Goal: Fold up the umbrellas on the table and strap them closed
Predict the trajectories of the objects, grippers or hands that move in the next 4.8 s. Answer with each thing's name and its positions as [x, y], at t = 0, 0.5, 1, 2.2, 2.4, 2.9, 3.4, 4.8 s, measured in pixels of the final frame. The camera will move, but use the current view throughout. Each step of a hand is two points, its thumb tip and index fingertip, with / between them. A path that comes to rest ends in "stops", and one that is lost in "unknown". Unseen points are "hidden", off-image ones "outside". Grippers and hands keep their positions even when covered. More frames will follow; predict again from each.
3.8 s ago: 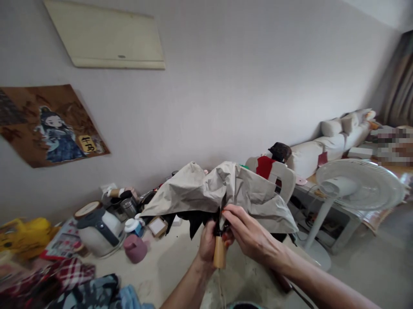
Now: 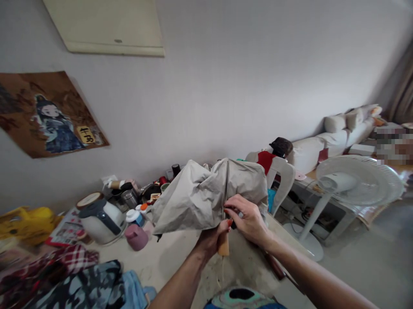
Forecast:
light gray folding umbrella with wooden handle: [216, 199] [208, 187] [211, 189] [214, 188] [212, 187] [211, 192] [214, 195] [205, 190]
left hand: [229, 222]/[226, 223] [199, 199]/[198, 202] [205, 200]/[209, 203] [210, 203]/[213, 207] [207, 202]/[211, 203] [219, 208]/[220, 208] [219, 215]/[217, 215] [200, 217]/[202, 217]
right hand: [227, 208]/[223, 210] [262, 194]/[263, 200] [252, 208]/[255, 210] [259, 197]/[268, 201] [265, 196]/[266, 201] [232, 206]/[237, 206] [233, 211]/[233, 215] [267, 188]/[266, 190]

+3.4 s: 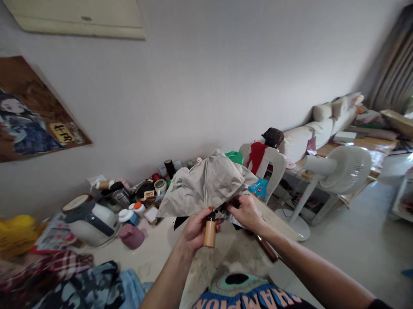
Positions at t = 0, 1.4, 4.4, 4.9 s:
light gray folding umbrella with wooden handle: [208, 189] [199, 185] [183, 201] [184, 202]
left hand: [213, 209]/[212, 209] [194, 212]/[197, 212] unknown
right hand: [227, 204]/[227, 207] [260, 179]/[260, 181] [236, 213]/[223, 178] [250, 196]/[243, 194]

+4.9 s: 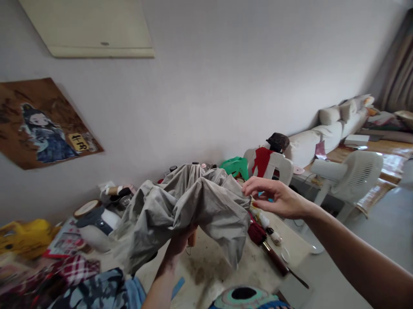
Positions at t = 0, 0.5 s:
right hand: [254, 203]/[247, 201] [258, 193]/[256, 197]

